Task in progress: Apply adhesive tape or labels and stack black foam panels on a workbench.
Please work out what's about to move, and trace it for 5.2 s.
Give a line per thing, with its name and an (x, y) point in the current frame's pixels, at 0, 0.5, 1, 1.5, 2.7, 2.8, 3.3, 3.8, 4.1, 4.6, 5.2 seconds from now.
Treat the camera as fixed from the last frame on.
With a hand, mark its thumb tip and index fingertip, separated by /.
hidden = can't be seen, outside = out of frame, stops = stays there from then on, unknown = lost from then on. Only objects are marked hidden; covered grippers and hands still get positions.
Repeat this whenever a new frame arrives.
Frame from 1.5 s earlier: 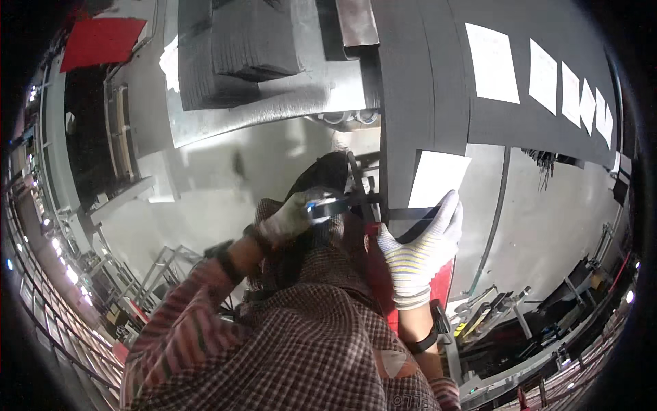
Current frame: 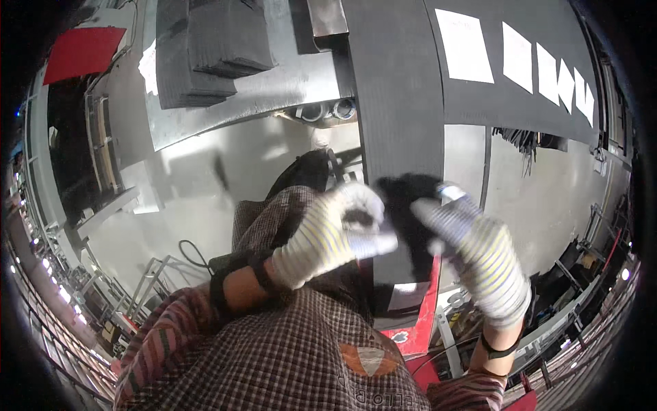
roll of black tape: (449, 197) (461, 182) (353, 224) (462, 190) (460, 202) (415, 254) (402, 240) (392, 229) (459, 214) (467, 197) (475, 180)
bundle of black foam strips: (400, 164) (400, 164) (406, 151) (404, 152) (406, 163) (406, 163) (407, 158) (414, 155) (402, 172) (404, 168) (411, 247)
left hand: (384, 237)/(370, 202) (384, 167)/(387, 165) (342, 235)/(347, 204) (403, 219)/(393, 181) (389, 246)/(381, 210) (351, 266)/(349, 256) (419, 158)/(424, 164) (369, 214)/(372, 205) (395, 213)/(386, 179) (390, 169)/(385, 137) (395, 208)/(381, 169)
right hand: (436, 236)/(431, 213) (444, 196)/(458, 180) (374, 218)/(451, 180) (451, 199)/(450, 190) (443, 244)/(422, 211) (425, 290)/(416, 254) (389, 228)/(459, 191) (381, 238)/(447, 194) (442, 221)/(442, 207) (434, 160)/(432, 160) (436, 201)/(458, 172)

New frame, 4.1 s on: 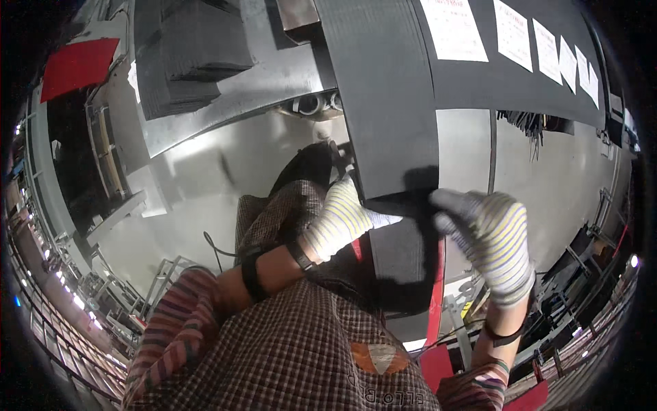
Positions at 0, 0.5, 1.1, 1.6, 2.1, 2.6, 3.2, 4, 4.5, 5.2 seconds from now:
roll of black tape: (457, 209) (466, 190) (474, 170) (469, 185) (447, 174) (389, 240) (453, 187) (459, 268) (448, 298) (422, 302)
bundle of black foam strips: (395, 164) (397, 161) (407, 243) (407, 243) (406, 229) (403, 234) (400, 262) (384, 251) (399, 256) (337, 49)
long rusty metal bar: (298, 15) (298, 15) (298, 15) (298, 15) (298, 15) (298, 15) (298, 15) outside outside outside
left hand: (391, 207)/(382, 172) (382, 162)/(378, 128) (391, 202)/(375, 162) (365, 216)/(360, 209) (393, 166)/(398, 153) (359, 242)/(380, 224) (436, 186)/(434, 174) (389, 73)/(348, 11) (386, 211)/(384, 182) (345, 250)/(361, 233)
right hand: (439, 216)/(438, 201) (430, 150)/(430, 150) (433, 194)/(456, 162) (456, 196)/(462, 188) (363, 221)/(445, 189) (373, 225)/(447, 189) (444, 185)/(448, 182) (454, 258)/(455, 259) (409, 321)/(433, 294) (358, 291)/(409, 263)

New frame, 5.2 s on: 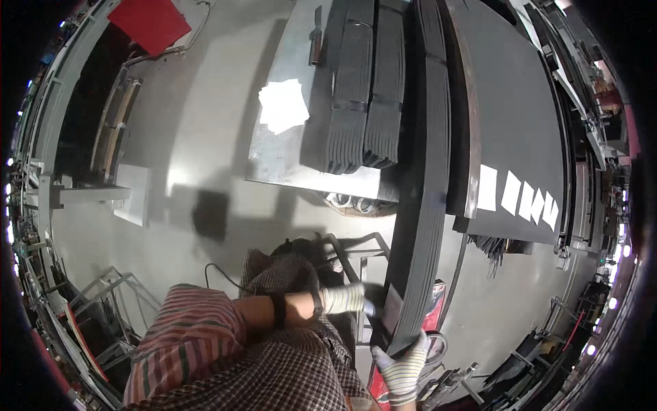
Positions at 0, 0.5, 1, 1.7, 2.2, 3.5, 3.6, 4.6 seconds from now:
roll of black tape: (432, 347) (472, 292) (420, 346) (479, 250) (485, 289) (464, 282) (477, 281) (494, 270)
bundle of black foam strips: (423, 180) (419, 108) stops
bundle of black foam strips: (485, 118) (485, 118) (485, 118) (477, 175) (477, 208) (480, 216) (471, 215) (470, 245)
white paper label: (488, 188) (488, 188) (488, 188) (470, 218) (473, 259) (474, 256) (465, 256) (472, 327)
left hand: (375, 313)/(385, 303) (388, 190)/(399, 193) (463, 209)/(445, 202) (468, 233)/(461, 232) (449, 308)/(446, 294) (450, 282)/(444, 263) (449, 282)/(442, 266) (455, 291)/(446, 280)
right hand: (381, 344)/(423, 322) (442, 287)/(459, 277) (419, 338)/(416, 346) (466, 252)/(462, 245) (481, 305)/(475, 291) (456, 301)/(457, 285) (469, 292)/(469, 282) (481, 294)/(480, 278)

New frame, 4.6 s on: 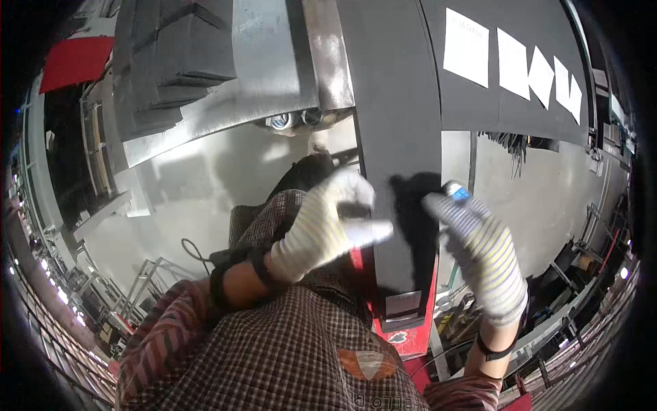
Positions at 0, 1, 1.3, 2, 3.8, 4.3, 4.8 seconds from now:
roll of black tape: (456, 197) (332, 224) (376, 215) (455, 177) (380, 228) (458, 193) (456, 181)
bundle of black foam strips: (398, 154) (398, 153) (398, 151) (396, 139) (400, 155) (402, 171) (400, 193)
white paper label: (402, 305) hidden hidden (415, 299) hidden hidden hidden
left hand: (382, 236)/(377, 213) (332, 214)/(343, 197) (348, 195)/(365, 183) (404, 189)/(392, 141) (350, 235)/(361, 210) (395, 227)/(390, 192) (387, 214)/(383, 172)
right hand: (432, 243)/(423, 215) (373, 214)/(440, 176) (350, 249)/(355, 222) (462, 165)/(453, 168) (375, 232)/(445, 192) (447, 201)/(447, 196) (425, 174)/(443, 187)

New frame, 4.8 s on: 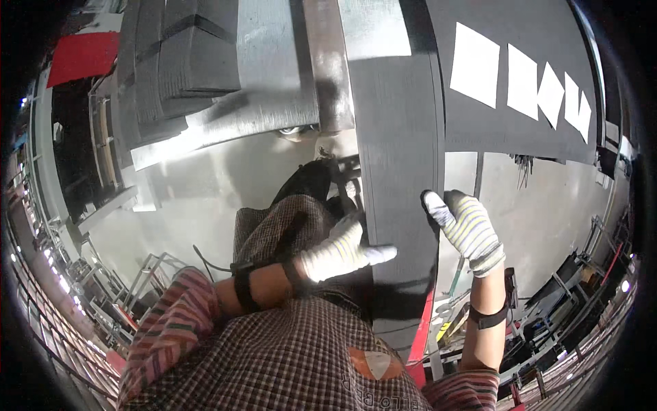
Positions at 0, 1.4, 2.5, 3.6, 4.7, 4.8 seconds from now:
roll of black tape: (455, 199) (451, 206) (403, 254) (440, 277) (402, 306) (388, 271)
bundle of black foam strips: (400, 206) (404, 256) (384, 276) (373, 260) (351, 80) (325, 27)
white paper label: hidden hidden hidden hidden (337, 263) (329, 209)
long rusty metal bar: (328, 64) (328, 64) (328, 64) outside (486, 18) (486, 18)
left hand: (384, 231)/(383, 187) (362, 217)/(371, 199) (427, 207)/(424, 198) (402, 123)/(376, 51) (333, 277)/(352, 264) (324, 221)/(340, 214)
right hand: (424, 192)/(442, 204) (375, 245)/(445, 218) (392, 273)/(397, 260) (434, 273)/(434, 274) (344, 300)/(394, 272) (328, 269)/(377, 246)

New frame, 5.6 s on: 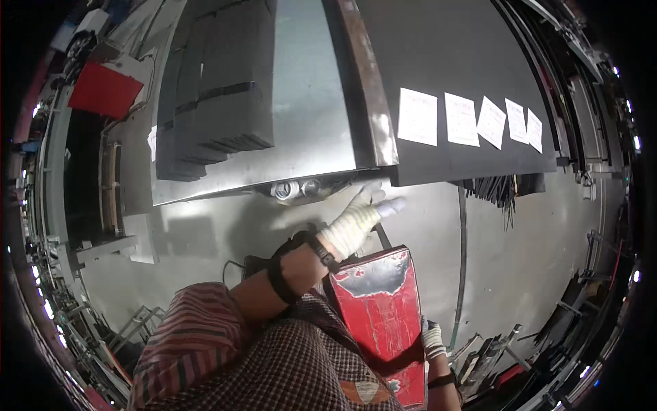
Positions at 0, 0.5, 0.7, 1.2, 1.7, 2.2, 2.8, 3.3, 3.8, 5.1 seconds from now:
roll of black tape: (425, 327) (440, 311) (460, 235) (464, 232) (467, 215) (464, 218) (459, 223) (459, 218) (459, 212) (387, 242)
bundle of black foam strips: (406, 67) (385, 81) (390, 94) (391, 151) (403, 164) (403, 165) (392, 170) (401, 169) (404, 196) (401, 194)
white paper label: (418, 116) (397, 140) (406, 151) (413, 221) (415, 217) (415, 214) (410, 215) (415, 211) (428, 309) hidden
left hand: (377, 192)/(364, 178) (381, 195)/(376, 185) (390, 196)/(387, 188) (398, 249)/(383, 226) (371, 257)/(367, 255) (381, 237)/(384, 231) (402, 256)/(392, 232) (391, 200)/(384, 185) (399, 239)/(386, 217) (375, 239)/(383, 225)
right hand: (421, 306)/(419, 312) (437, 298)/(437, 304) (445, 241)/(443, 245) (434, 257)/(447, 243) (452, 236)/(457, 231) (391, 257)/(443, 215) (444, 237)/(440, 226) (438, 202)/(438, 197) (446, 232)/(441, 213) (374, 274)/(375, 250)

